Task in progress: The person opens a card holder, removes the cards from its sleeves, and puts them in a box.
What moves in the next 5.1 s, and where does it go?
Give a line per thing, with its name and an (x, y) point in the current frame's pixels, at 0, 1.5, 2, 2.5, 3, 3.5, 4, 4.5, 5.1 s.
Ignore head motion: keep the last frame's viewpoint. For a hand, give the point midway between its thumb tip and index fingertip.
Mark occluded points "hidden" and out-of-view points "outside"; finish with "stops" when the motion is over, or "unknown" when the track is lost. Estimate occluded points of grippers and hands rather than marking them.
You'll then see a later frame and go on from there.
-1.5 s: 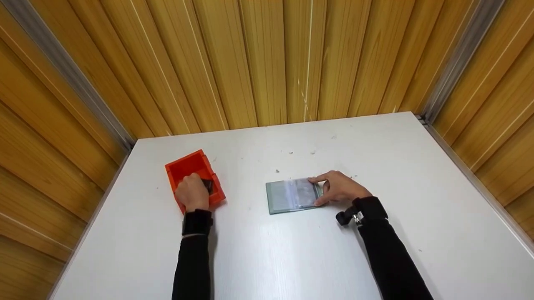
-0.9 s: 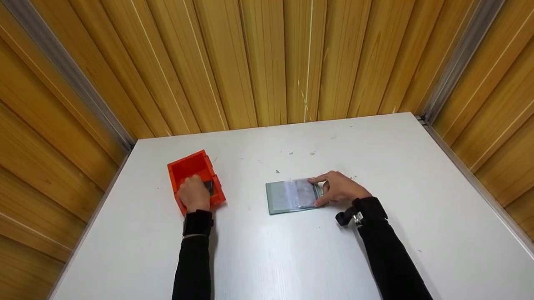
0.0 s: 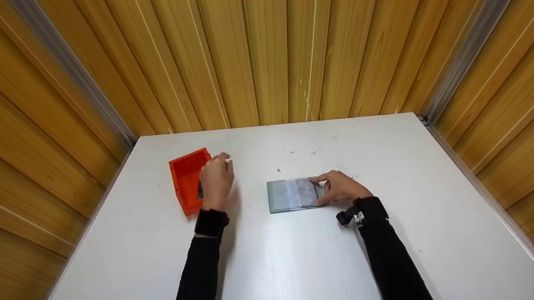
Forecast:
left hand: (234, 161) (291, 192) (293, 197) (303, 197) (304, 191) (305, 188) (304, 191) stops
right hand: (316, 195) (314, 199) (302, 199) (316, 195) stops

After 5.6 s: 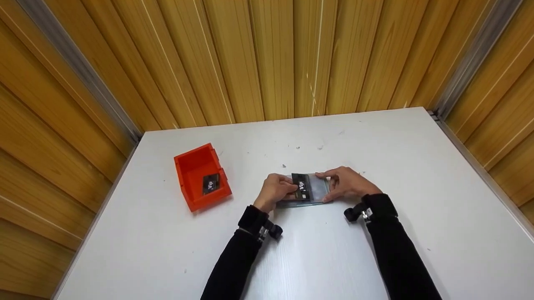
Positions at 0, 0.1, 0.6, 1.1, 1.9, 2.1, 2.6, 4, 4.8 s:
black VIP card: (302, 187) (298, 186) (286, 175) (215, 154) (205, 177) (209, 181) (214, 180) stops
left hand: (300, 189) (296, 189) (283, 178) (213, 157) (201, 173) (206, 180) (207, 179) (298, 193) (295, 175)

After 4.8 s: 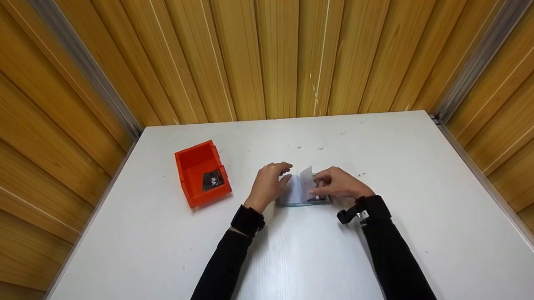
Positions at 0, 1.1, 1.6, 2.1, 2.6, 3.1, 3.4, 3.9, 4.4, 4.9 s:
black VIP card: hidden (315, 188) (315, 188) (315, 188) (315, 188) (315, 188) (316, 187) (315, 188) (304, 188) (290, 177)
left hand: (296, 174) (297, 192) (313, 186) (312, 184) (310, 184) (310, 182) (311, 184) (312, 189) (300, 190) (286, 180)
right hand: (316, 195) (326, 190) stops

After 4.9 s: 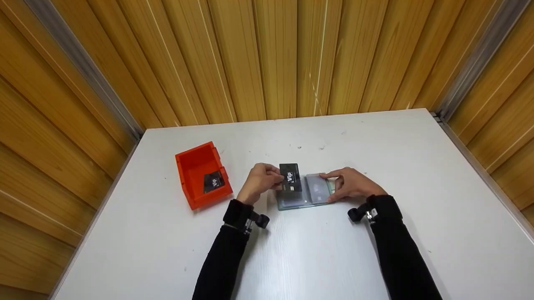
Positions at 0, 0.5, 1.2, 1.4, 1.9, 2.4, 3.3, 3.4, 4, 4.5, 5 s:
black VIP card: (290, 178) (253, 156) (203, 163) (207, 167) (212, 176) stops
left hand: (287, 180) (249, 159) (200, 164) (204, 169) (208, 172) (208, 173) (217, 153) (234, 150) (300, 195) (299, 182) (301, 185)
right hand: (328, 192) (328, 192) (328, 191) (328, 192) (328, 192) (329, 192) (328, 191) (328, 191) (328, 193) (322, 194) (309, 198)

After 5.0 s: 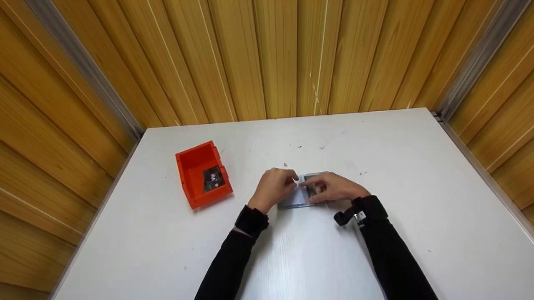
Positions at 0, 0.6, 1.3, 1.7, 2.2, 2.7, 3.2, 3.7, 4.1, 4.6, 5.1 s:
black VIP card: (314, 189) (314, 189) (314, 189) (314, 189) (318, 188) (317, 188) (314, 188) (308, 188) (306, 189) stops
left hand: (301, 185) (309, 196) (311, 188) (311, 187) (314, 189) (314, 188) (313, 191) (305, 191) (303, 191) stops
right hand: (309, 197) (329, 191) stops

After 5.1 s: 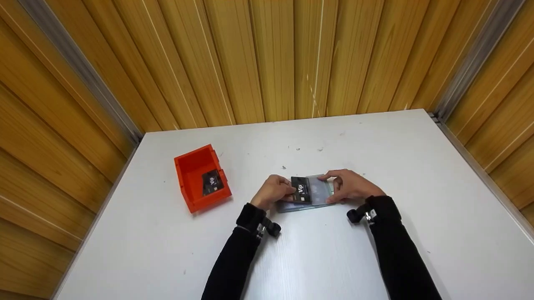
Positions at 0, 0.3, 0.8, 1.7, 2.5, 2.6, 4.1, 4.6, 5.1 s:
black VIP card: (301, 190) (296, 188) (280, 174) (237, 156) (215, 155) (208, 156) (211, 180) stops
left hand: (298, 193) (293, 191) (277, 179) (236, 160) (213, 160) (207, 161) (205, 177) stops

